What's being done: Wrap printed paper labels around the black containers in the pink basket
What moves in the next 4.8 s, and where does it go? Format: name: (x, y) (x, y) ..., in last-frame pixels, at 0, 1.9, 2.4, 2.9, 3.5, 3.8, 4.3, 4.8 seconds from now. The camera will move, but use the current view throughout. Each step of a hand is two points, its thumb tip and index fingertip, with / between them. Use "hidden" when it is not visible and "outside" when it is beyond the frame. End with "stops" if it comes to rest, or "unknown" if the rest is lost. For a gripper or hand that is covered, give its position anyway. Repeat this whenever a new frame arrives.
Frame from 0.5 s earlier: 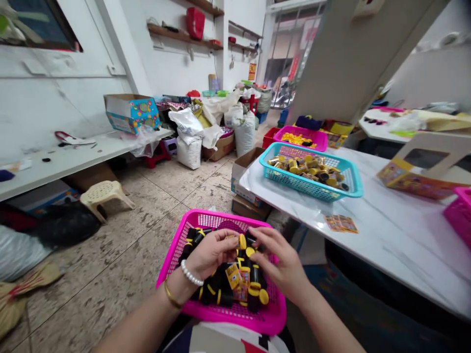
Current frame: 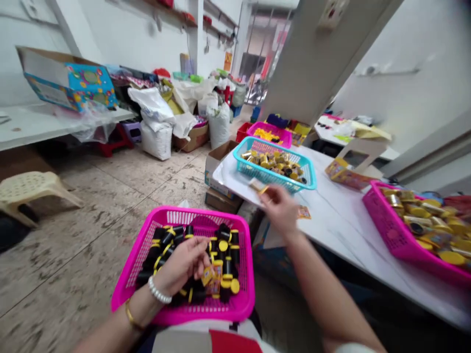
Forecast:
printed yellow label: (208, 275) (211, 259) (208, 259) (205, 259) (190, 265) (199, 252) (203, 253) (194, 254)
left hand: (209, 241)/(210, 243) (211, 259)/(213, 259) unknown
right hand: (261, 196)/(265, 192) (210, 264)/(212, 275) unknown

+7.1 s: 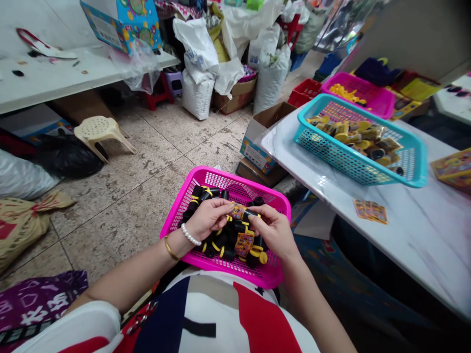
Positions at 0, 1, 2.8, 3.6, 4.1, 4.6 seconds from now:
printed yellow label: (238, 211) (239, 211) (300, 223) (266, 224) (251, 231) (347, 155)
black container with yellow cap: (251, 216) (249, 214) (302, 225) (267, 226) (252, 233) (348, 155)
left hand: (236, 206)/(234, 209) (234, 207)/(235, 212) (317, 229)/(299, 222) (270, 216)/(264, 219) (254, 222)/(246, 230) (248, 224)/(248, 227)
right hand: (250, 216)/(245, 211) (249, 216)/(246, 210) (298, 230)/(306, 224) (277, 233)/(277, 227) (259, 236)/(259, 232) (352, 160)/(353, 153)

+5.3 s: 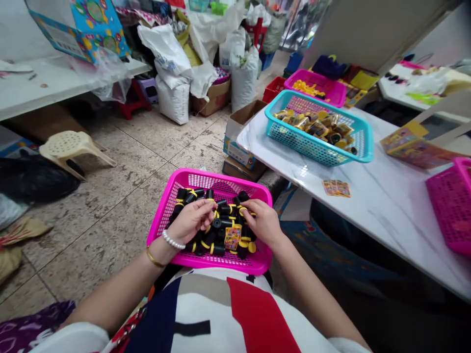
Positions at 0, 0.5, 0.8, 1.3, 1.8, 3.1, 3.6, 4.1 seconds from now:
printed yellow label: (233, 237) (233, 237) (232, 234) (237, 219) (229, 215) (222, 217) (218, 207) hidden
left hand: (215, 203)/(217, 208) (216, 205)/(217, 208) (219, 207)/(218, 210) (228, 212)/(226, 214) (226, 207)/(224, 214) (223, 212)/(221, 214) (214, 208)/(212, 214) unknown
right hand: (243, 210)/(240, 207) (235, 224)/(236, 228) (240, 222)/(237, 223) (241, 213)/(239, 215) (233, 212)/(233, 219) (223, 220)/(224, 225) (245, 200)/(245, 197) (233, 201)/(235, 194)

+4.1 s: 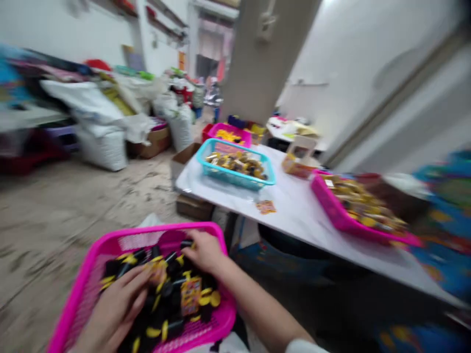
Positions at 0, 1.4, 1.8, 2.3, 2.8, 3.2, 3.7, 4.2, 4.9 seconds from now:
printed yellow label: hidden (151, 279) (154, 279) (157, 273) (160, 284) (160, 287) (172, 273) hidden hidden
black container with yellow cap: (187, 244) (162, 278) (160, 277) (162, 272) (163, 285) (161, 288) (175, 273) hidden hidden
right hand: (184, 252)/(186, 242) (170, 282)/(159, 264) (169, 286)/(165, 274) (167, 274)/(169, 269) (166, 282)/(166, 275) (167, 290)/(165, 281) (175, 275)/(169, 266) (226, 209)/(222, 204) (199, 263)/(192, 259)

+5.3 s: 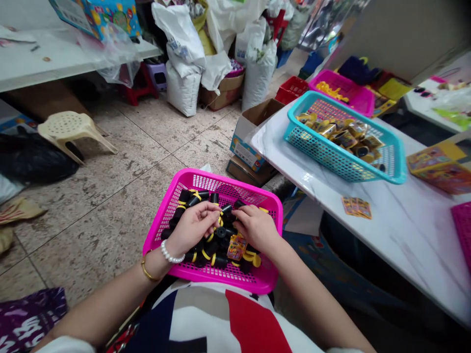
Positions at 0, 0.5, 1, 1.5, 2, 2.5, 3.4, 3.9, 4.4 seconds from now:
printed yellow label: (236, 247) (238, 243) (242, 238) (242, 230) (240, 226) (246, 213) (236, 219) (235, 218) (223, 214)
left hand: (222, 211)/(222, 212) (228, 220)/(227, 219) (229, 223)/(228, 221) (236, 219)/(234, 219) (234, 217)/(231, 215) (235, 213)/(233, 210) (228, 216)/(231, 218) (232, 220)/(231, 223) (226, 212)/(225, 217)
right hand: (236, 225)/(233, 218) (244, 235)/(238, 233) (251, 225)/(250, 228) (256, 213)/(252, 218) (242, 214)/(242, 215) (252, 212)/(256, 216) (242, 214)/(238, 223) (235, 221)/(234, 227) (238, 207)/(241, 204)

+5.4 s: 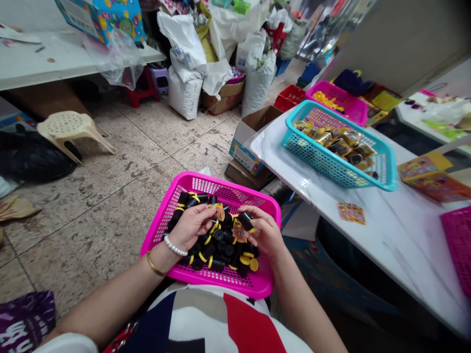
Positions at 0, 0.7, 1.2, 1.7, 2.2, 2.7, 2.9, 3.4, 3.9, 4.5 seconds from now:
printed yellow label: (218, 212) (219, 213) (221, 215) (222, 218) (229, 217) (222, 221) (224, 221) (225, 224) (228, 228) (228, 230)
black container with yellow cap: (247, 223) (245, 233) (240, 222) (235, 220) (235, 219) (225, 222) (226, 222) (227, 226) (229, 231) (230, 231)
left hand: (219, 209)/(220, 214) (220, 210)/(219, 216) (221, 211)/(224, 216) (221, 212)/(223, 217) (221, 211)/(222, 209) (233, 231)/(231, 222) (231, 224)/(233, 219) (227, 221)/(227, 222) (228, 218)/(224, 227) (228, 224)/(228, 227)
right hand: (250, 220)/(242, 212) (241, 236)/(235, 217) (243, 227)/(242, 209) (235, 224)/(235, 215) (237, 225)/(241, 215) (235, 233)/(234, 221) (235, 232)/(235, 219) (232, 232)/(233, 224) (232, 236)/(234, 231) (230, 238)/(231, 224)

